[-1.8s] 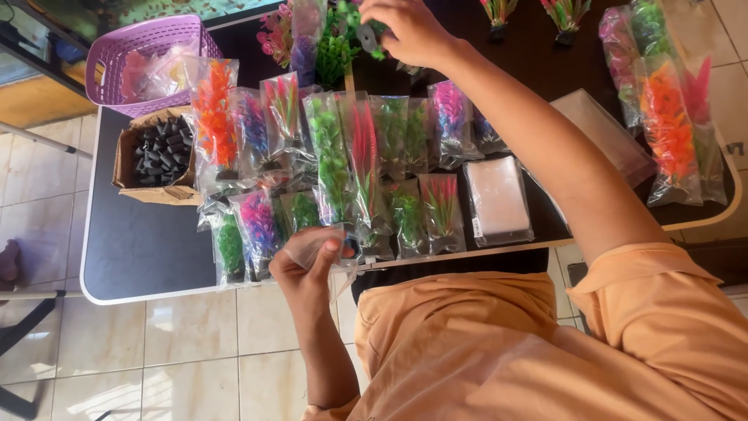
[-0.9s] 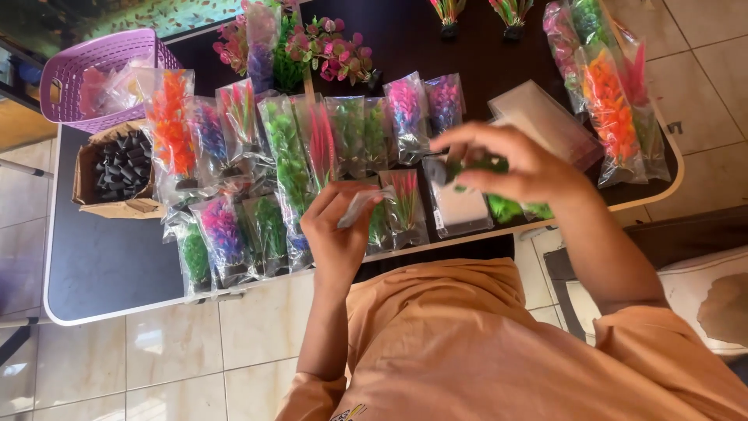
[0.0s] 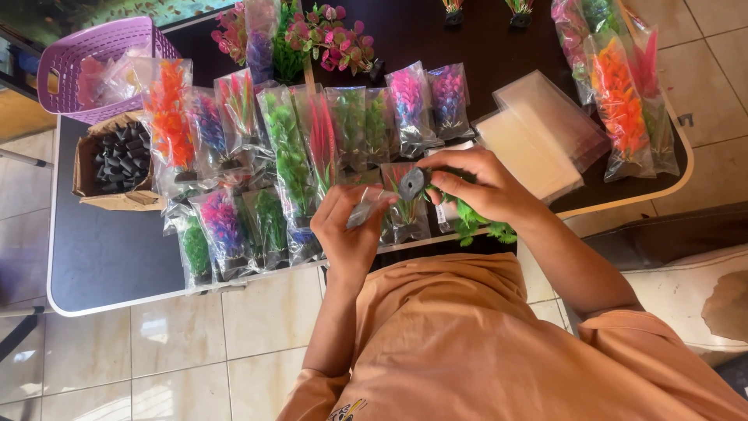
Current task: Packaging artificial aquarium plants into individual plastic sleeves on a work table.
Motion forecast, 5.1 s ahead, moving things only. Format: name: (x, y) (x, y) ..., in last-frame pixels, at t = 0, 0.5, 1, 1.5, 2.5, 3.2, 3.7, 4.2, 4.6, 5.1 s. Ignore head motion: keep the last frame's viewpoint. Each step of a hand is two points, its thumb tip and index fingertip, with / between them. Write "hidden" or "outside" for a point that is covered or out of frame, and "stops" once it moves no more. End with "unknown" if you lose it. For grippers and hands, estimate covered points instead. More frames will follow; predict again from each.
green leafy artificial plant with dark base: (462, 205) (455, 213) (443, 179) (440, 184) (448, 189) (458, 181) (453, 185) (446, 189) (452, 185) (442, 187)
clear plastic sleeve: (367, 207) (374, 207) (376, 197) (382, 199) (382, 212) (383, 217) (380, 220) (384, 219) stops
left hand: (389, 193)/(382, 190) (379, 192)/(378, 185) (396, 196)/(383, 174) (407, 200)/(393, 175) (413, 211)/(394, 206) (407, 211)/(389, 212) (402, 209)/(390, 217) (413, 217)/(386, 201) (407, 213)/(387, 201) (422, 221)/(396, 201)
right hand: (434, 177)/(412, 175) (422, 182)/(399, 178) (415, 177)/(399, 162) (415, 189)/(412, 180) (426, 198)/(419, 197) (437, 195)/(415, 198) (429, 188)/(406, 187) (422, 199)/(406, 201) (427, 196)/(411, 205) (419, 191)/(405, 194)

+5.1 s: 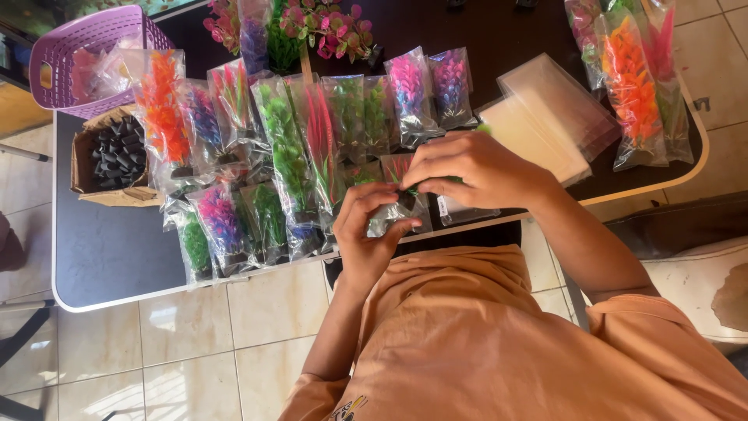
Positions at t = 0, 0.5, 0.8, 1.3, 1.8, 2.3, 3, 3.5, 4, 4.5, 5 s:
green leafy artificial plant with dark base: (442, 182) (433, 192) (431, 194) (430, 188) (429, 175) (430, 193) (430, 178) (423, 189) (425, 186) (427, 174) (435, 162)
clear plastic sleeve: (387, 214) (383, 208) (378, 208) (369, 205) (377, 217) (398, 226) (396, 212) (393, 216) (393, 216) (392, 206) (393, 202)
left hand: (422, 217)/(395, 197) (412, 199)/(383, 173) (406, 210)/(390, 185) (392, 200)/(378, 173) (401, 218)/(384, 170) (417, 214)/(414, 194) (416, 226)/(405, 167) (422, 217)/(407, 160) (425, 221)/(404, 163) (414, 201)/(392, 165) (411, 207)/(388, 157)
right hand: (418, 186)/(404, 190) (411, 198)/(409, 191) (416, 197)/(402, 193) (425, 194)/(407, 177) (424, 172)/(410, 170) (423, 223)/(402, 194) (426, 182)/(419, 175) (416, 191)/(415, 185) (405, 190)/(414, 186) (415, 173)/(430, 181) (421, 159)/(436, 166)

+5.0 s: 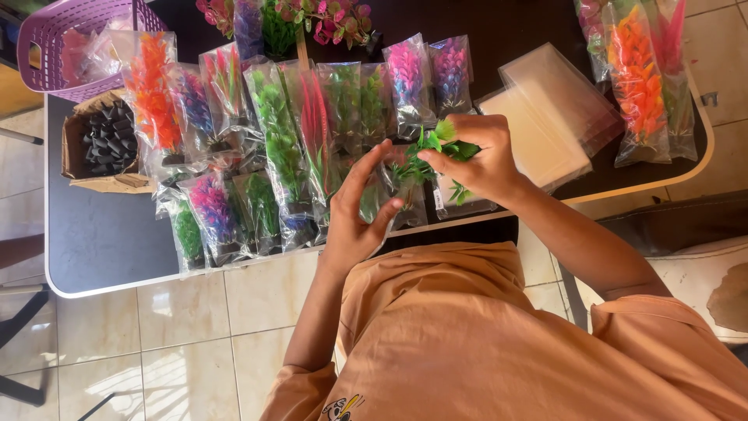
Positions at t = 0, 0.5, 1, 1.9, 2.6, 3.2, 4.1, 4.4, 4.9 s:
green leafy artificial plant with dark base: (432, 152) (422, 172) (428, 180) (432, 206) (422, 223) (418, 205) (405, 195) (409, 200) (396, 194)
clear plastic sleeve: (388, 193) (385, 195) (386, 194) (355, 200) (344, 146) (355, 144) (328, 148) (337, 147) (325, 152)
left hand: (406, 198)/(383, 146) (401, 199)/(390, 146) (402, 206)/(387, 141) (399, 198)/(356, 138) (360, 159)/(377, 110) (339, 143)/(376, 111) (377, 152)/(358, 113) (391, 166)/(367, 115) (364, 147)/(339, 110)
right hand: (418, 149)/(433, 156) (410, 175)/(404, 165) (411, 183)/(410, 174) (415, 195)/(419, 191) (398, 196)/(411, 192) (403, 196)/(415, 185) (379, 208)/(404, 170) (400, 191)/(406, 178) (390, 209)/(391, 171)

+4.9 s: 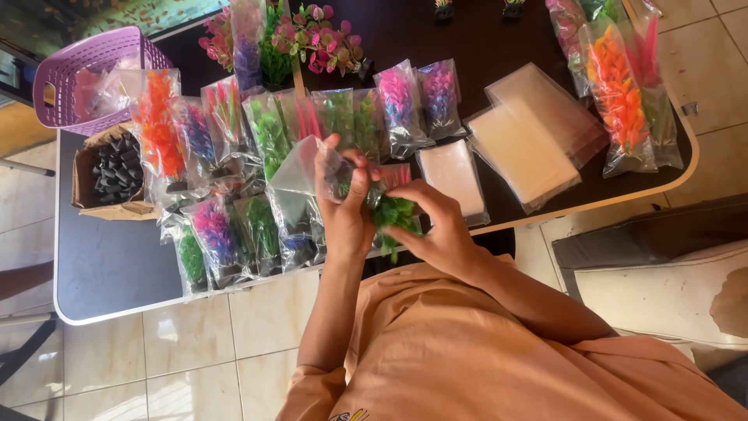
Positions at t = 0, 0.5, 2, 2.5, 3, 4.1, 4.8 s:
green leafy artificial plant with dark base: (390, 213) (403, 212) (386, 191) (397, 208) (394, 208) (397, 210) (409, 206)
clear plastic sleeve: (321, 175) (332, 175) (343, 180) (344, 175) (341, 180) (351, 190) (372, 161)
left hand: (358, 169)/(333, 136) (380, 176)/(348, 136) (353, 195)/(357, 143) (358, 191)/(364, 145) (360, 195)/(352, 144) (398, 206)/(373, 162) (418, 211)/(403, 172)
right hand: (386, 228)/(385, 191) (399, 205)/(392, 179) (384, 206)/(392, 168) (396, 216)/(390, 208) (389, 224)/(383, 204) (394, 216)/(393, 207) (411, 207)/(406, 204)

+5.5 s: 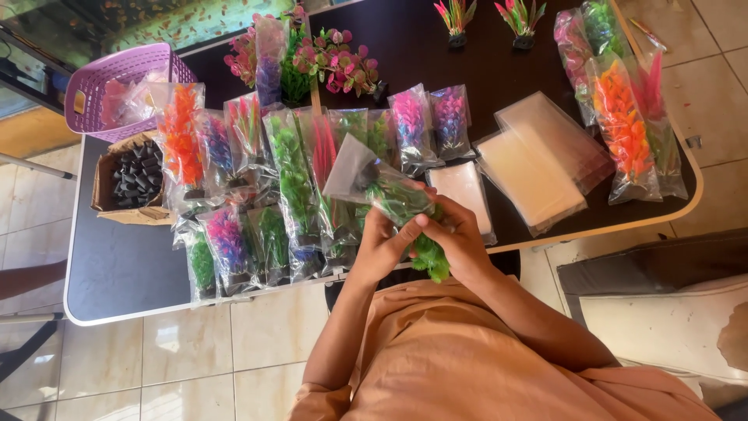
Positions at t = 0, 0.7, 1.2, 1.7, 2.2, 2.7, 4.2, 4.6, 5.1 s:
green leafy artificial plant with dark base: (411, 213) (399, 201) (402, 205) (390, 200) (400, 206) (394, 204) (400, 207) (415, 211) (412, 221)
clear plastic sleeve: (376, 182) (364, 187) (372, 188) (359, 191) (372, 192) (360, 189) (373, 205) (369, 197) (400, 219)
left hand: (427, 214)/(430, 195) (413, 205)/(410, 177) (421, 210)/(421, 176) (404, 202)/(393, 173) (420, 207)/(415, 179) (417, 204)/(420, 185) (418, 232)/(398, 211) (391, 224)/(422, 191) (443, 231)/(413, 202)
right hand: (415, 219)/(410, 208) (421, 218)/(417, 209) (417, 218)/(427, 202) (399, 219)/(414, 187) (421, 211)/(427, 205) (421, 203)/(419, 197) (431, 207)/(427, 201) (431, 210)/(431, 203) (427, 238)/(413, 220)

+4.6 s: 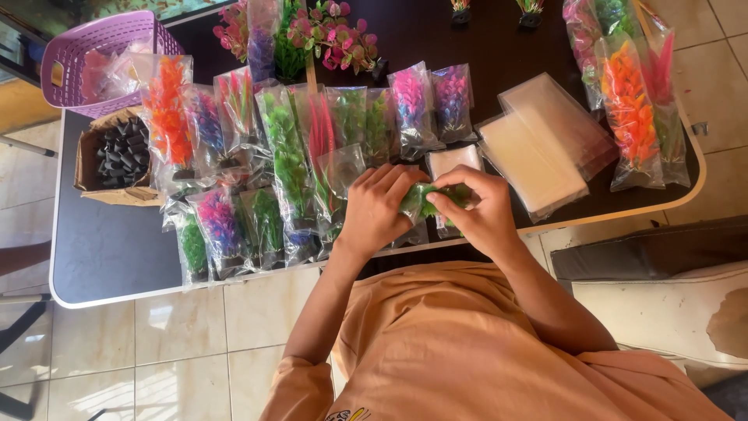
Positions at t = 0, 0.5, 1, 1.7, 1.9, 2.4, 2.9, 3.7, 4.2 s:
green leafy artificial plant with dark base: (415, 196) (414, 207) (417, 218) (419, 226) (414, 224) (402, 231) (390, 221) (421, 228) (424, 238)
clear plastic sleeve: (368, 181) (401, 206) (408, 217) (406, 223) (403, 220) (400, 228) (402, 245) (431, 238) (432, 244)
left hand: (390, 210)/(423, 176) (445, 218)/(414, 188) (455, 252)/(417, 212) (449, 247)/(431, 214) (446, 233)/(433, 209) (422, 224)/(416, 204) (434, 255)/(420, 177) (408, 240)/(409, 220) (411, 237)/(413, 223)
right hand: (432, 196)/(432, 189) (430, 225)/(416, 207) (441, 205)/(416, 226) (426, 207)/(413, 225) (418, 212)/(417, 225) (407, 221)/(404, 226) (413, 227)/(402, 226) (429, 213)/(433, 226) (431, 214)/(430, 228)

